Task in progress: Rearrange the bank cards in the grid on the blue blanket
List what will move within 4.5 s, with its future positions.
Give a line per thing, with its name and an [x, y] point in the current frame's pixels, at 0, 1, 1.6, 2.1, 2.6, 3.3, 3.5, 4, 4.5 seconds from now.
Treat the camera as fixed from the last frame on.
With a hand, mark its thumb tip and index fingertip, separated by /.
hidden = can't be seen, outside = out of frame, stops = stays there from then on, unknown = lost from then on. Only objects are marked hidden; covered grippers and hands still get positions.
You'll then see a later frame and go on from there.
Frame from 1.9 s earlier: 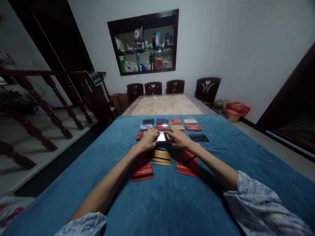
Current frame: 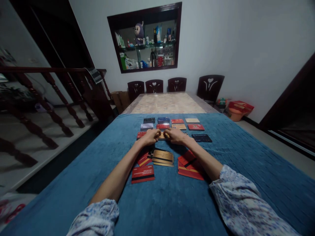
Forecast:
red bank card with black stripe: [143, 174] [143, 174] [143, 174] [143, 174] [141, 175] [140, 173] [140, 167] [141, 164] [141, 157]
left hand: [155, 140]/[160, 136] [157, 135]/[160, 135] [144, 149]/[146, 150] [135, 166]/[137, 169] [137, 186]/[136, 175] [132, 173]/[134, 174] [132, 168]/[132, 171] [132, 166]/[134, 168] [134, 159]/[138, 157]
right hand: [170, 139]/[165, 137] [165, 136]/[162, 134] [154, 145]/[154, 147] [150, 164]/[152, 164] [152, 180]/[151, 172] unknown

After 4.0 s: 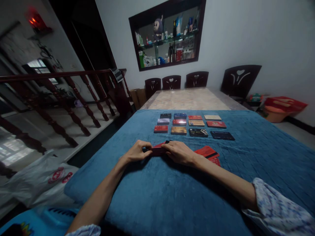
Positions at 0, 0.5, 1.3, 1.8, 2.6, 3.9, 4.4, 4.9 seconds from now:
red bank card with black stripe: [158, 151] [159, 146] [160, 139] [160, 130] [161, 125] stops
left hand: [150, 152]/[152, 154] [152, 147]/[155, 146] [155, 141]/[159, 134] [154, 136]/[158, 124] [156, 130]/[160, 122] [156, 131]/[160, 128] stops
right hand: [168, 152]/[161, 149] [168, 150]/[160, 142] [168, 142]/[162, 134] [169, 134]/[163, 127] [168, 129]/[166, 127] [168, 131]/[165, 130] [169, 132]/[165, 130] [166, 131]/[165, 128]

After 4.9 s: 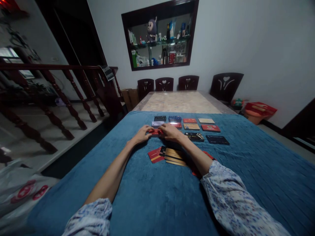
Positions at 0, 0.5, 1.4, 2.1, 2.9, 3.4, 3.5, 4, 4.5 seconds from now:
gold bank card: [174, 154] [174, 154] [174, 154] [170, 153] [169, 152] [171, 152] [171, 152] [171, 148] [172, 144]
left hand: [151, 134]/[154, 131] [155, 129]/[157, 131] [170, 155]/[175, 154] [163, 162]/[168, 159] [164, 155]/[166, 157] [163, 149]/[168, 147] [163, 149]/[169, 147] [162, 150]/[169, 145] [165, 149]/[170, 140]
right hand: [161, 135]/[159, 132] [163, 129]/[163, 132] [180, 153]/[181, 155] [176, 162]/[174, 161] [177, 157]/[175, 157] [181, 150]/[176, 149] [181, 150]/[176, 148] [181, 150]/[175, 145] [182, 150]/[176, 140]

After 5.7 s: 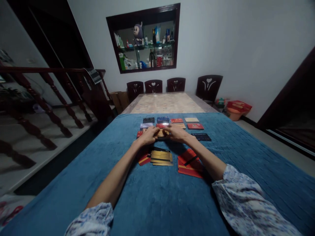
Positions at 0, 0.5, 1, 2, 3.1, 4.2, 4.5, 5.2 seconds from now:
left hand: [155, 138]/[160, 133] [155, 138]/[158, 136] [155, 139]/[158, 137] [154, 140]/[158, 137] [165, 137]/[168, 138] [187, 166]/[187, 162] [187, 165]/[188, 162] [183, 157]/[190, 154]
right hand: [169, 136]/[164, 134] [169, 137]/[164, 135] [169, 138]/[164, 135] [169, 139]/[164, 135] [172, 133]/[172, 135] [195, 160]/[190, 156] [196, 160]/[190, 156] [200, 154]/[192, 152]

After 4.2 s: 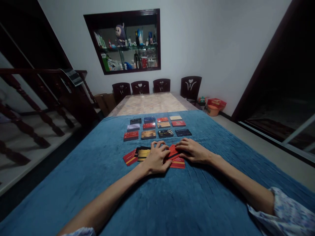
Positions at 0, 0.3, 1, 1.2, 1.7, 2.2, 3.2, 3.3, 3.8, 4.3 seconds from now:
red bank card with lettering: [173, 151] [173, 151] [173, 149] [172, 149] [171, 148] [171, 147] [169, 143] [169, 143] [166, 144] [159, 136]
left hand: [171, 161]/[172, 157] [171, 160]/[172, 157] [168, 153]/[173, 150] [166, 151]/[173, 148] [161, 151]/[172, 146] [160, 149]/[170, 145] [162, 148]/[166, 138] [163, 150]/[166, 138] [159, 150]/[163, 138] [151, 142]/[156, 134]
right hand: [179, 155]/[174, 151] [179, 154]/[175, 152] [182, 148]/[175, 148] [182, 146]/[175, 145] [182, 145]/[174, 144] [180, 145]/[173, 143] [175, 147]/[170, 138] [176, 148]/[170, 138] [172, 148]/[168, 140] [165, 140]/[161, 135]

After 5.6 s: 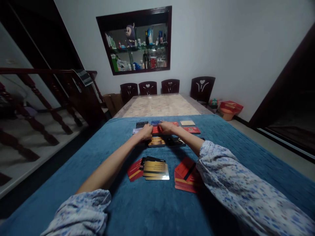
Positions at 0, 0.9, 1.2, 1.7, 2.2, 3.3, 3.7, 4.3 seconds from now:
left hand: [149, 136]/[152, 132] [150, 136]/[155, 132] [150, 136]/[156, 131] [150, 136]/[155, 130] [149, 141]/[155, 134] [145, 175]/[152, 168] [146, 175]/[153, 169] [145, 168]/[151, 168]
right hand: [163, 132]/[160, 130] [163, 134]/[158, 130] [163, 133]/[158, 130] [162, 133]/[158, 128] [164, 134]/[161, 134] [163, 177]/[161, 172] [164, 179]/[160, 172] [162, 168]/[159, 169]

